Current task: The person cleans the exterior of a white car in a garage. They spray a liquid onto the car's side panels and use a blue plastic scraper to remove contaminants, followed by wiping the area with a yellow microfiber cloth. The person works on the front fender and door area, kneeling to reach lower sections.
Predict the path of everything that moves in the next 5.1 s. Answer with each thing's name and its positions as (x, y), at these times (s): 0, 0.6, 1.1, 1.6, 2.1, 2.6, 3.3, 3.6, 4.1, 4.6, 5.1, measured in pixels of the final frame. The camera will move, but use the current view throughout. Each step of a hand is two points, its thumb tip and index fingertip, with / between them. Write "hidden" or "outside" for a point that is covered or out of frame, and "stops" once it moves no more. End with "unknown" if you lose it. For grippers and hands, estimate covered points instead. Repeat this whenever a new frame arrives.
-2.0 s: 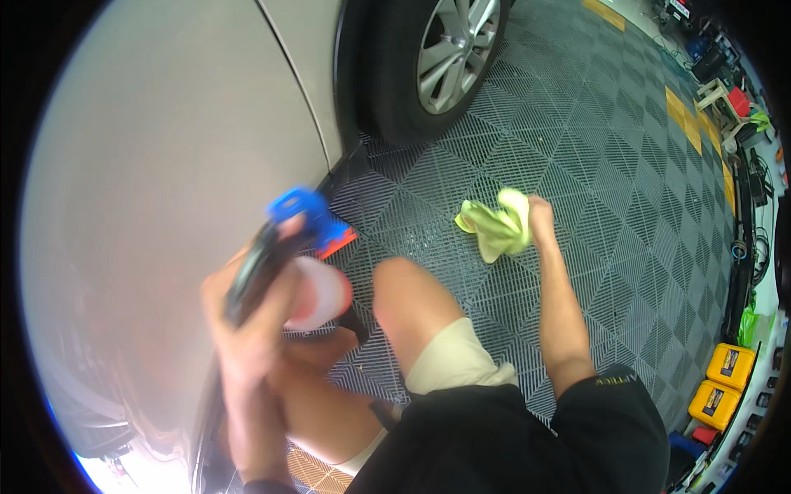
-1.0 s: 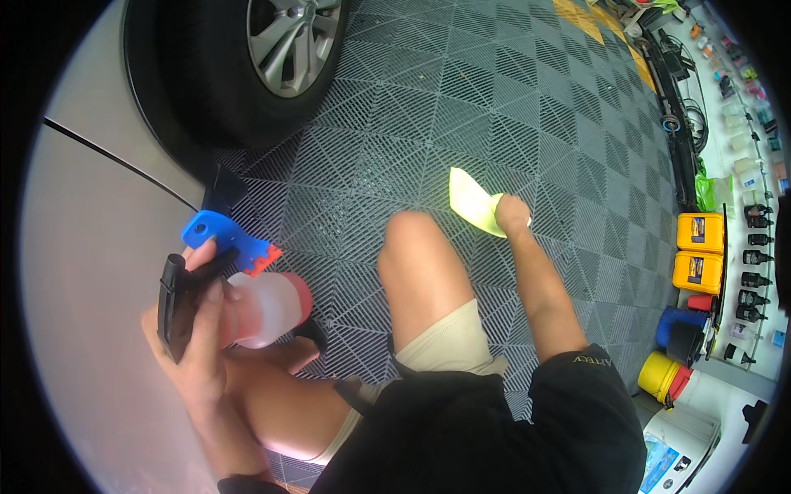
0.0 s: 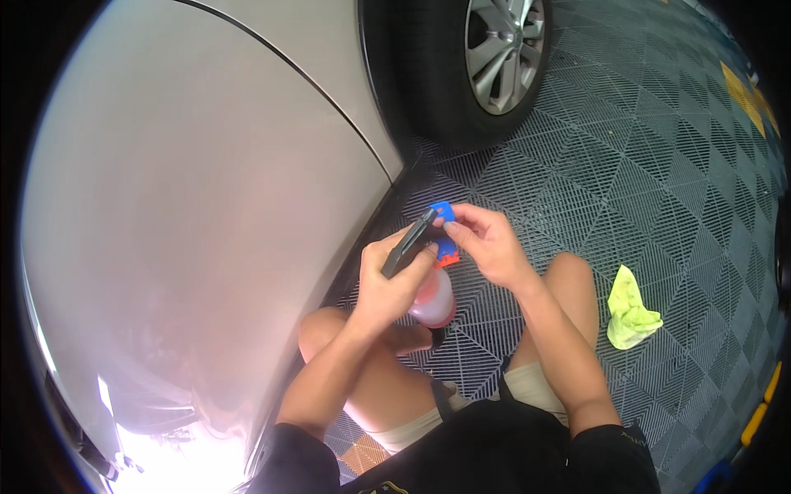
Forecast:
translucent spray bottle with pink liquid and black trigger: (430, 291) (407, 281) (402, 264) (406, 302) (398, 324) (394, 323) (386, 321) (391, 319) (395, 324) (392, 319) (393, 317)
blue plastic scraper with orange blade: (446, 236) (459, 216) (463, 218) (475, 215) (467, 213) (412, 130) (407, 149) (404, 148) (412, 162) (408, 165) (417, 182)
left hand: (431, 249)/(436, 228) (385, 205)/(387, 210) (385, 175)/(384, 199) (401, 209)/(394, 226) (395, 237)/(390, 244) (394, 254)/(389, 250) (387, 261)/(380, 253) (392, 261)/(388, 253) (396, 272)/(393, 261) (389, 267)/(387, 255) (392, 267)/(389, 255)
right hand: (446, 228)/(433, 209) (461, 212)/(460, 212) (466, 214)/(465, 212) (476, 207)/(478, 207) (465, 224)/(467, 223) (405, 127)/(404, 144) (406, 145)/(399, 157) (403, 140)/(393, 153) (407, 157)/(401, 167) (406, 162)/(397, 172) (412, 172)/(405, 183)

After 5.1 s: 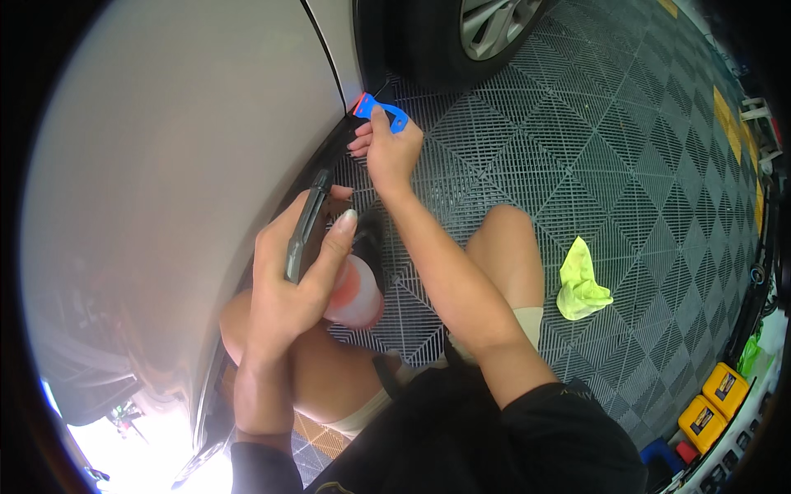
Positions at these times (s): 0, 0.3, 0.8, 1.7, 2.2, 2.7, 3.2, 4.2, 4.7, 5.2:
translucent spray bottle with pink liquid and black trigger: (347, 288) (344, 286) (349, 288) (347, 291) (346, 293) (348, 294) (340, 295) (345, 297) (344, 299) (345, 306)
blue plastic scraper with orange blade: (379, 112) (380, 88) (377, 56) (388, 103) (379, 113) (375, 116) (384, 17) (384, 54) (397, 51) (428, 34)
left hand: (349, 220)/(343, 202) (343, 216)/(338, 198) (353, 214)/(348, 196) (351, 217)/(345, 190) (348, 216)/(342, 187) (348, 222)/(345, 190) (341, 220)/(336, 185) (352, 221)/(346, 190) (353, 222)/(350, 189) (360, 215)/(352, 179)
right hand: (377, 100)/(364, 113) (377, 79)/(359, 91) (378, 53)/(359, 64) (383, 95)/(373, 110) (378, 105)/(364, 117) (373, 109)/(358, 120) (387, 12)/(358, 31) (379, 48)/(363, 68) (389, 45)/(388, 51) (416, 37)/(430, 26)

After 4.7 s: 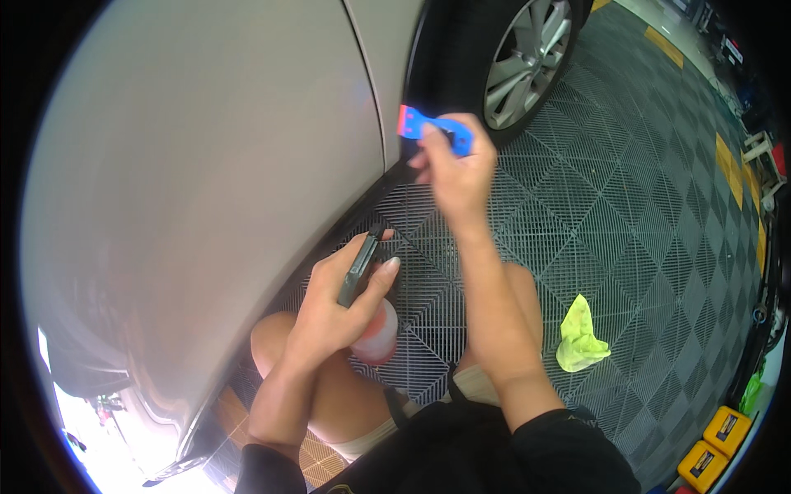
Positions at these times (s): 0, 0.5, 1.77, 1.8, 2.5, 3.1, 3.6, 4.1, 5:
translucent spray bottle with pink liquid and black trigger: (374, 326) (376, 330) (365, 334) (365, 333) (352, 344) (328, 238) (371, 331) (364, 321) (377, 342)
blue plastic scraper with orange blade: (435, 130) (461, 120) (414, 8) (411, 4) (526, 2) (536, 54) (495, 84) outside (408, 32)
left hand: (390, 265)/(388, 239) (397, 260)/(392, 231) (388, 263)/(382, 232) (388, 263)/(381, 233) (424, 100)/(395, 149) (358, 19)/(322, 87) (388, 201)/(366, 227) (362, 244)/(348, 225) (404, 254)/(392, 232)
right hand: (429, 124)/(427, 129) (452, 123)/(463, 113) (414, 16)/(408, 5) (415, 9)/outside outside (535, 32)/(531, 35) (490, 64)/(492, 65) outside (415, 29)/(405, 21)

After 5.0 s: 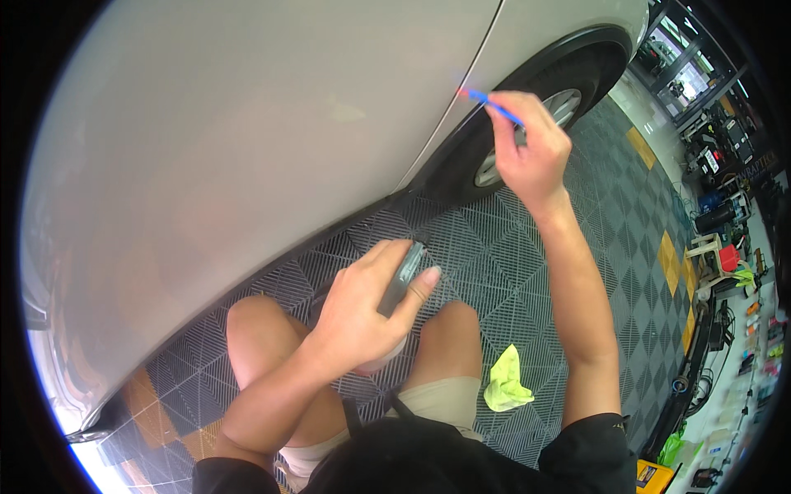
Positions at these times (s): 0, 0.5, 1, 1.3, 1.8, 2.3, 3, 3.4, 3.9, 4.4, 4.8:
translucent spray bottle with pink liquid and black trigger: (386, 346) (386, 348) (385, 348) (377, 355) (381, 354) (400, 348) (397, 350) (397, 345) (385, 321) stops
blue plastic scraper with orange blade: (493, 106) (532, 45) (534, 41) (523, 51) (492, 97) (478, 121) (438, 163) (446, 156) (437, 182) (420, 196) (419, 196)
left hand: (432, 274)/(416, 253) (428, 269)/(413, 253) (430, 270)/(414, 257) (430, 273)/(414, 261) (433, 279)/(420, 263) (432, 285)/(425, 272) (430, 291)/(421, 271) (426, 298)/(416, 274) (420, 303)/(414, 280) (424, 300)/(419, 277) (423, 306)/(417, 284)
right hand: (497, 105)/(497, 98) (532, 47)/(534, 40) (533, 41)/(535, 32) (516, 41)/(524, 36) (487, 96)/(484, 88) (474, 124)/(476, 115) (443, 163)/(441, 155) (441, 159)/(443, 150) (436, 179)/(438, 171) (418, 193)/(420, 184) (414, 198)/(416, 192)

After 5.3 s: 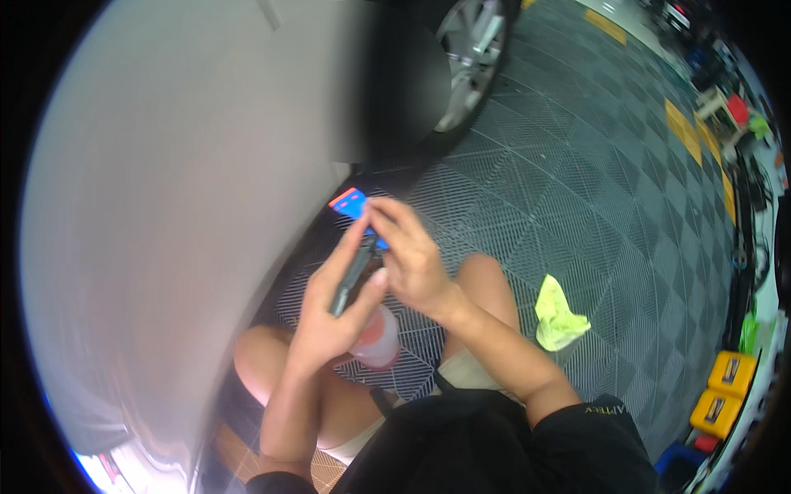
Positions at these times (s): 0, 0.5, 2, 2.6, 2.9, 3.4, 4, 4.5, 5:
translucent spray bottle with pink liquid and black trigger: (373, 329) (404, 322) (387, 316) (338, 342) (309, 364) (314, 364) (316, 358) (303, 375) (290, 466)
blue plastic scraper with orange blade: (361, 216) (400, 239) (389, 227) (302, 249) (270, 298) (283, 267) (287, 273) (271, 309) (233, 427)
yellow microfiber cloth: (557, 316) (557, 316) (559, 316) (389, 60) (304, 65) (370, 232) (321, 106) (335, 220) (353, 229)
left hand: (380, 276)/(360, 223) (406, 296)/(400, 242) (403, 289)/(394, 236) (329, 350)/(308, 253) (296, 405)/(284, 304) (297, 364)/(297, 281) (292, 346)/(300, 288) (291, 388)/(286, 323) (256, 462)/(248, 427)
right hand: (390, 243)/(368, 208) (417, 272)/(411, 240) (556, 321)/(561, 323) (503, 49)/(496, 47) outside (394, 215)/(399, 207) (320, 95)/(327, 80) (368, 202)/(372, 190) (354, 167)/(360, 150)

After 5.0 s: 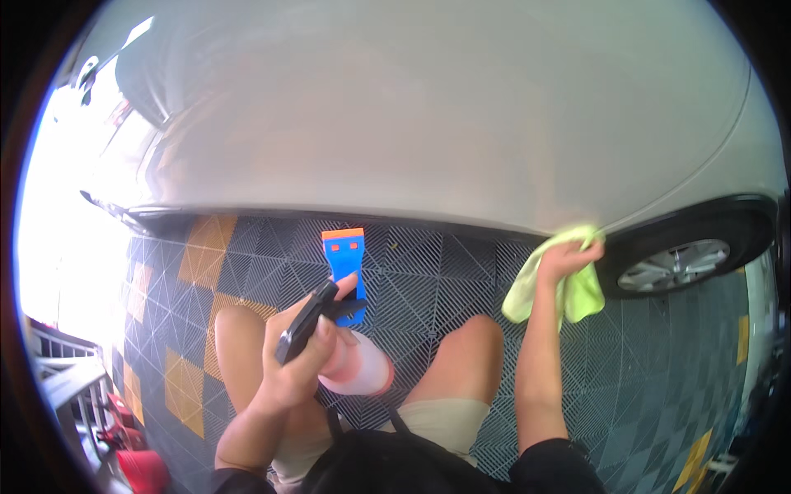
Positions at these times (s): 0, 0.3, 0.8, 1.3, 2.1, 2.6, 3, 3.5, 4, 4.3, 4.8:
translucent spray bottle with pink liquid and black trigger: (347, 359) (303, 354) (270, 347) (271, 346) (286, 339) (275, 336) (252, 330) (259, 322) (261, 316) (256, 320) (251, 315)
blue plastic scraper with orange blade: (346, 272) (299, 289) (269, 295) (286, 298) (296, 287) (283, 287) (250, 284) (254, 273) (256, 270) (249, 272) (239, 267)
yellow microfiber cloth: (556, 277) (509, 259) (395, 339) (402, 382) (356, 324) (358, 75) (147, 95) (202, 99) (154, 153) (137, 123) (140, 125)
left hand: (333, 324)/(345, 284) (296, 316)/(305, 295) (266, 312)/(278, 303) (283, 319)/(288, 304) (296, 306)/(300, 301) (280, 306)/(286, 293) (253, 302)/(255, 291) (256, 287)/(262, 279) (262, 289)/(261, 275) (254, 291)/(257, 280) (248, 284)/(248, 272)
right hand: (579, 240)/(594, 237) (559, 261)/(566, 257) (409, 305)/(422, 317) (405, 390)/(427, 385) (405, 285)/(401, 286) outside (123, 90)/(132, 75) (182, 49)/(185, 23) (141, 142)/(142, 120) (121, 128)/(121, 109) (138, 123)/(125, 113)

